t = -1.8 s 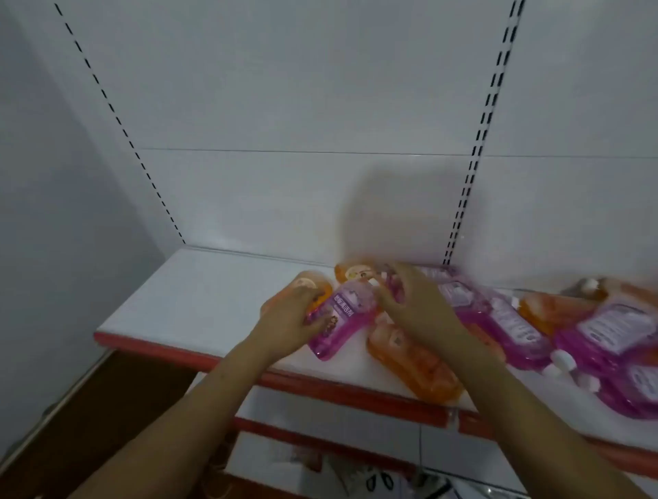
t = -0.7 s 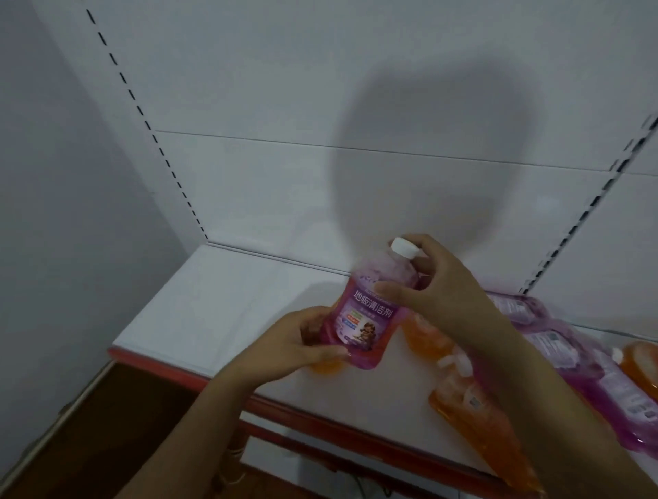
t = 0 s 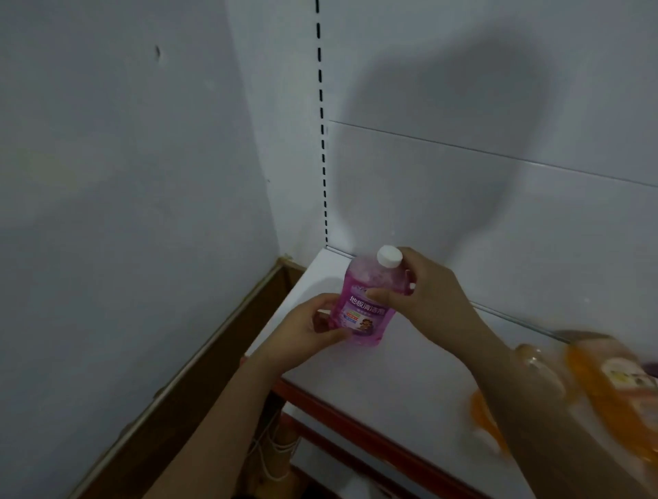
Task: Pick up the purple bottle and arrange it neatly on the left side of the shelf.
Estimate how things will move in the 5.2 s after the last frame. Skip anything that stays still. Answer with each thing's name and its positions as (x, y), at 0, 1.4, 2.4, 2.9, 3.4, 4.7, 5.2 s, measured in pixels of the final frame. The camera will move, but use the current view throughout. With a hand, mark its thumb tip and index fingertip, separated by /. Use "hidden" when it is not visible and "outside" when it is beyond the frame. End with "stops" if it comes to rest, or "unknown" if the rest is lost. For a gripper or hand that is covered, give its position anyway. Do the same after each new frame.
purple cleaner bottle: (370, 298) (309, 281) stops
purple cleaner bottle: outside outside outside outside (532, 344) (336, 329) (336, 329)
left hand: (351, 331)/(350, 303) (430, 321)/(428, 282) outside outside (512, 399)/(492, 361) (566, 421)/(565, 386) outside
right hand: (368, 293)/(378, 259) (483, 269)/(499, 243) outside outside (611, 374)/(613, 316) (578, 325)/(583, 291) outside

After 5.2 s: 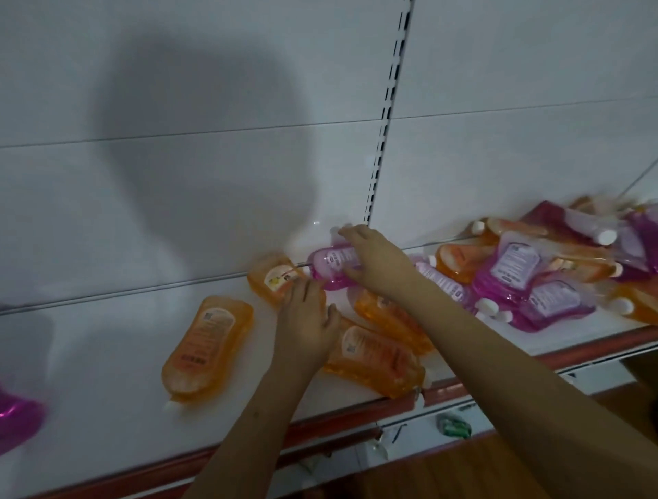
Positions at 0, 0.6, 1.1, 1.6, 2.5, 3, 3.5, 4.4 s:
purple cleaner bottle: (339, 263) (349, 261) (353, 239) (256, 256) (69, 342) (75, 334) stops
purple cleaner bottle: (444, 285) (444, 285) (444, 285) (444, 285) (444, 285) (444, 285) (444, 285) (425, 288)
left hand: (330, 308)/(326, 293) (321, 295)/(326, 276) (313, 273)/(305, 252) (253, 305)/(232, 276) (90, 398)/(48, 370) (99, 384)/(74, 356) (346, 323)/(348, 290) (434, 265)/(404, 280)
right hand: (343, 269)/(339, 228) (338, 280)/(328, 246) (357, 230)/(358, 214) (246, 263)/(240, 210) (34, 365)/(31, 315) (94, 301)/(94, 256) (348, 223)/(357, 191) (449, 320)/(440, 259)

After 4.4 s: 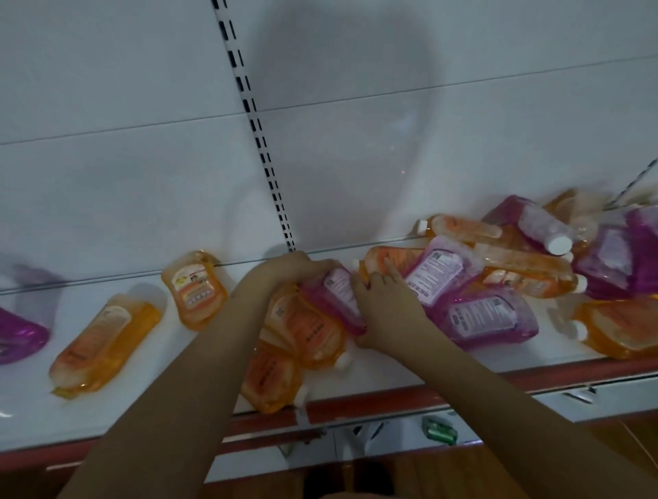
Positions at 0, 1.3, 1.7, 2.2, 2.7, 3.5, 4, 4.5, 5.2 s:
purple cleaner bottle: (339, 295) (228, 253) (55, 310) outside outside stops
purple cleaner bottle: (437, 273) (437, 273) (437, 273) (437, 273) (437, 273) (437, 273) (384, 306) (388, 258) (115, 328)
left hand: (346, 272)/(322, 285) (242, 290)/(233, 249) (98, 349)/(83, 313) outside outside (382, 360)/(366, 311) (366, 361)/(351, 326) (384, 305)/(391, 294) (143, 366)/(105, 345)
right hand: (351, 333)/(352, 265) (236, 241)/(237, 197) (24, 312)/(32, 271) outside outside (364, 258)/(361, 215) (393, 339)/(371, 277) (407, 232)/(378, 246) (90, 347)/(104, 297)

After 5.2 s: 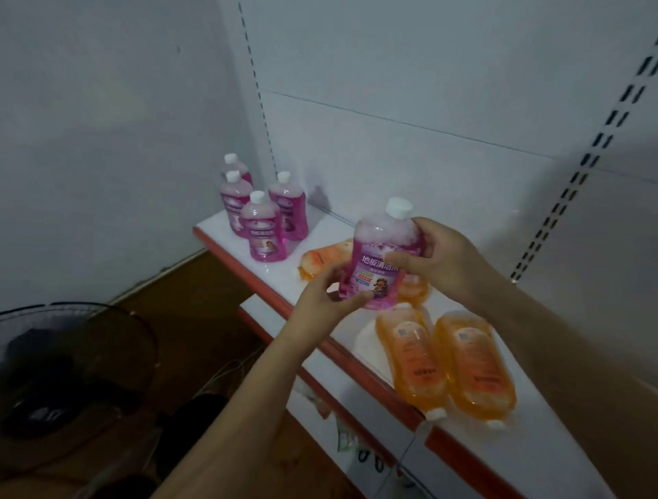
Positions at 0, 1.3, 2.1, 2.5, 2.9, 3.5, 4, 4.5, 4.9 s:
purple cleaner bottle: (382, 257) (204, 195) (215, 195) stops
purple cleaner bottle: outside outside outside outside outside outside outside outside (595, 332)
left hand: (372, 292)/(358, 263) (218, 214)/(210, 198) (227, 191)/(227, 174) (288, 213)/(296, 190) (480, 365)/(484, 314) outside/(643, 481) outside/(646, 460) outside (514, 354)/(504, 313)
right hand: (380, 258)/(389, 236) (204, 184)/(198, 163) (218, 132)/(239, 122) (319, 158)/(348, 148) (525, 255)/(561, 231) outside outside outside (590, 318)/(605, 256)

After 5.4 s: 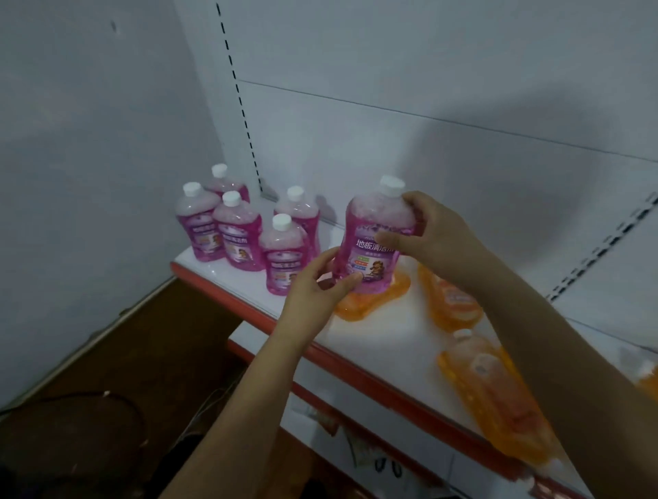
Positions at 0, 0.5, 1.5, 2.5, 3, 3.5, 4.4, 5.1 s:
purple cleaner bottle: (375, 239) (359, 216) (354, 222) stops
purple cleaner bottle: outside outside outside outside outside outside (319, 283) (315, 279)
left hand: (359, 275)/(350, 249) (360, 252)/(356, 229) (613, 392)/(602, 337) outside outside outside (328, 319)/(295, 283) (317, 302)/(287, 280)
right hand: (371, 237)/(387, 210) (351, 223)/(368, 199) (652, 264)/outside outside outside outside (306, 279)/(321, 233) (311, 287)/(318, 246)

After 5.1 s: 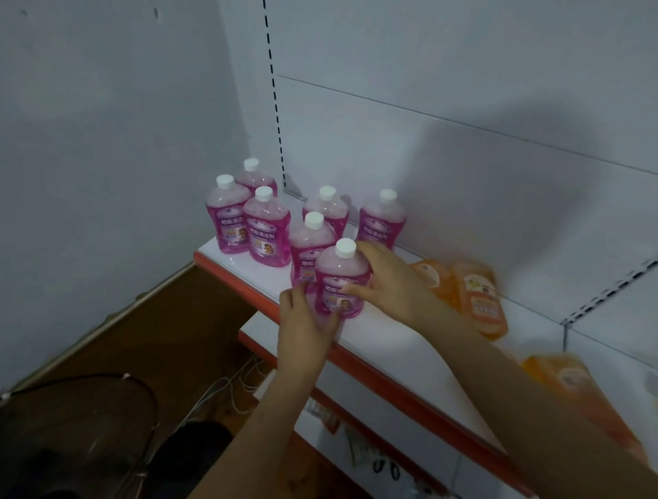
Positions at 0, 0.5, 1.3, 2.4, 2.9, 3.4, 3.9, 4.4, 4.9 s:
purple cleaner bottle: outside outside outside outside outside outside (402, 325) (389, 315) (389, 315)
left hand: (343, 303)/(313, 279) (526, 357)/(516, 318) outside outside outside outside/(503, 467) (397, 350)/(379, 317) (377, 364)/(359, 322) outside/(567, 477)
right hand: (340, 288)/(348, 247) (554, 257)/(560, 225) outside outside outside (555, 472)/(517, 394) (401, 334)/(412, 292) (391, 321)/(417, 281) outside

